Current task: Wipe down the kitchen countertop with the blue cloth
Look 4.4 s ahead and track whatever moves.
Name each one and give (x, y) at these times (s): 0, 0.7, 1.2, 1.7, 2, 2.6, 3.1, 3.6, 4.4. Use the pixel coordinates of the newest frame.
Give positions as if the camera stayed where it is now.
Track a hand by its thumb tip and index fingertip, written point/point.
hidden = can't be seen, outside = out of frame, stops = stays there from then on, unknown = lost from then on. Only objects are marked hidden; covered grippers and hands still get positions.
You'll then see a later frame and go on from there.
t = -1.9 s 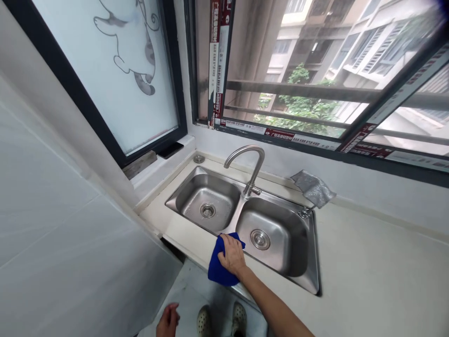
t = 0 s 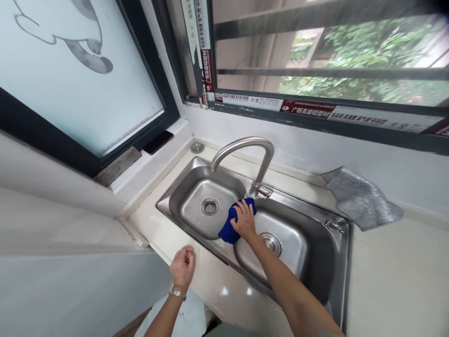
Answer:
blue cloth: (235, 222) (228, 246) (238, 280) (254, 297) (228, 269) (209, 248) (245, 291) outside outside
right hand: (235, 219)/(232, 208) (230, 257)/(221, 245) (239, 291)/(235, 269) (251, 302)/(244, 280) (229, 272)/(222, 256) (206, 245)/(205, 237) (248, 291)/(246, 274) outside/(297, 320) outside

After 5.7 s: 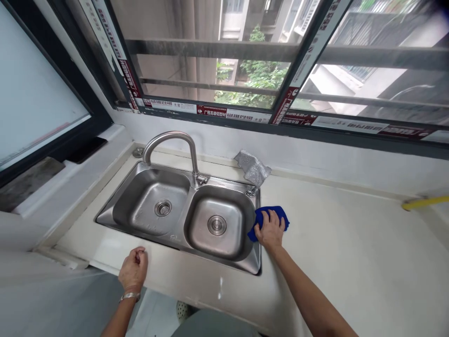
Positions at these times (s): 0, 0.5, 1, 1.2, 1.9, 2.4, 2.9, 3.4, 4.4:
blue cloth: (269, 221) (268, 195) (268, 195) (267, 202) (288, 260) (316, 324) (240, 280) (291, 318) outside
left hand: (141, 252)/(143, 251) (139, 253)/(140, 252) (139, 253)/(140, 253) (139, 253)/(141, 253) (140, 252)/(143, 250) (145, 251)/(148, 249) (146, 251)/(149, 249) (146, 251)/(148, 248) (215, 300)/(217, 295)
right hand: (259, 224)/(263, 212) (257, 199)/(261, 189) (258, 199)/(260, 190) (258, 207)/(259, 199) (281, 265)/(283, 252) (302, 319)/(315, 308) (233, 287)/(236, 266) (282, 320)/(289, 304) outside

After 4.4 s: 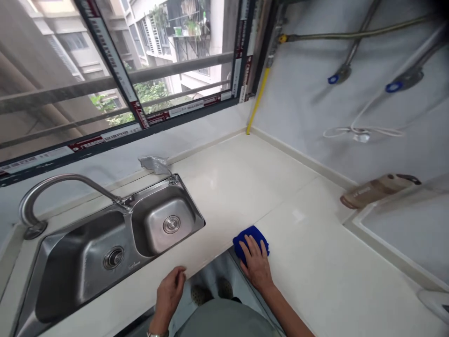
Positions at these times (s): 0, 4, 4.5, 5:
blue cloth: (250, 243) hidden (222, 252) (209, 263)
left hand: (182, 273)/(185, 271) (217, 229)/(218, 228) stops

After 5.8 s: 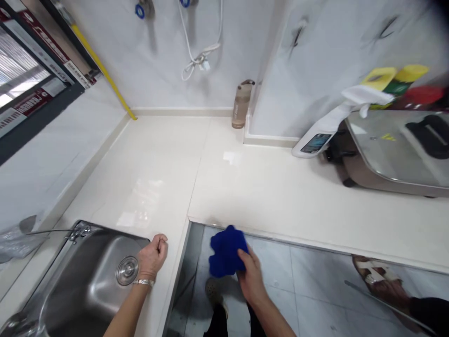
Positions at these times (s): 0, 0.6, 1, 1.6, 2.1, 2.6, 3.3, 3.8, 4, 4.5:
blue cloth: (228, 252) (290, 217) (219, 207) (275, 182) (267, 174) (258, 174) (242, 157) (237, 184) (233, 186) (252, 138)
right hand: (238, 249)/(234, 240) (276, 225)/(283, 214) (209, 222)/(210, 205) (268, 192)/(270, 182) (266, 185)/(266, 173) (255, 171)/(259, 172) (264, 160)/(261, 155) (253, 210)/(246, 196) (258, 206)/(249, 196) (282, 154)/(278, 146)

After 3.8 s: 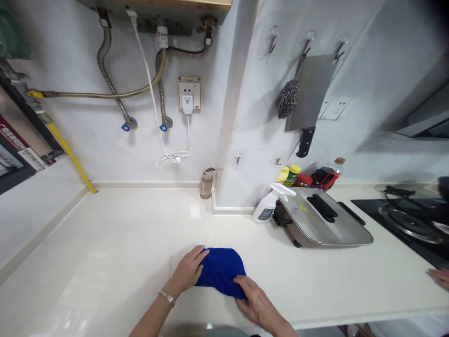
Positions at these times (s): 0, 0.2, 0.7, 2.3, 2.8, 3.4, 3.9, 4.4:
blue cloth: (221, 270) (217, 272) (228, 224) (179, 215) (175, 201) (189, 232) (235, 245) (240, 243)
left hand: (198, 266)/(209, 253) (201, 263)/(206, 258) (197, 227)/(202, 227) (190, 213)/(186, 203) (187, 197)/(183, 189) (201, 233)/(199, 221) (247, 254)/(251, 237) (253, 254)/(255, 237)
right hand: (243, 302)/(232, 282) (246, 294)/(235, 281) (254, 238)/(250, 232) unknown

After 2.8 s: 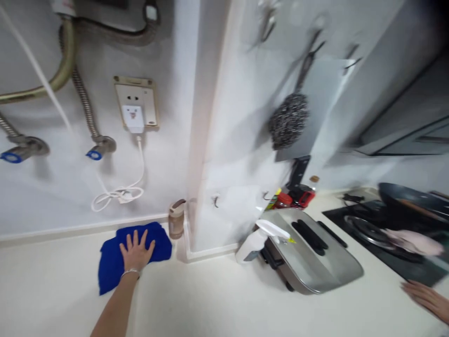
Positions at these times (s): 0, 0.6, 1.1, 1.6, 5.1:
blue cloth: (133, 253) (152, 312) (222, 320) (228, 313) (331, 240)
left hand: (152, 243)/(145, 231) (172, 308)/(168, 286) (239, 331)/(242, 300) (248, 328)/(247, 297) unknown

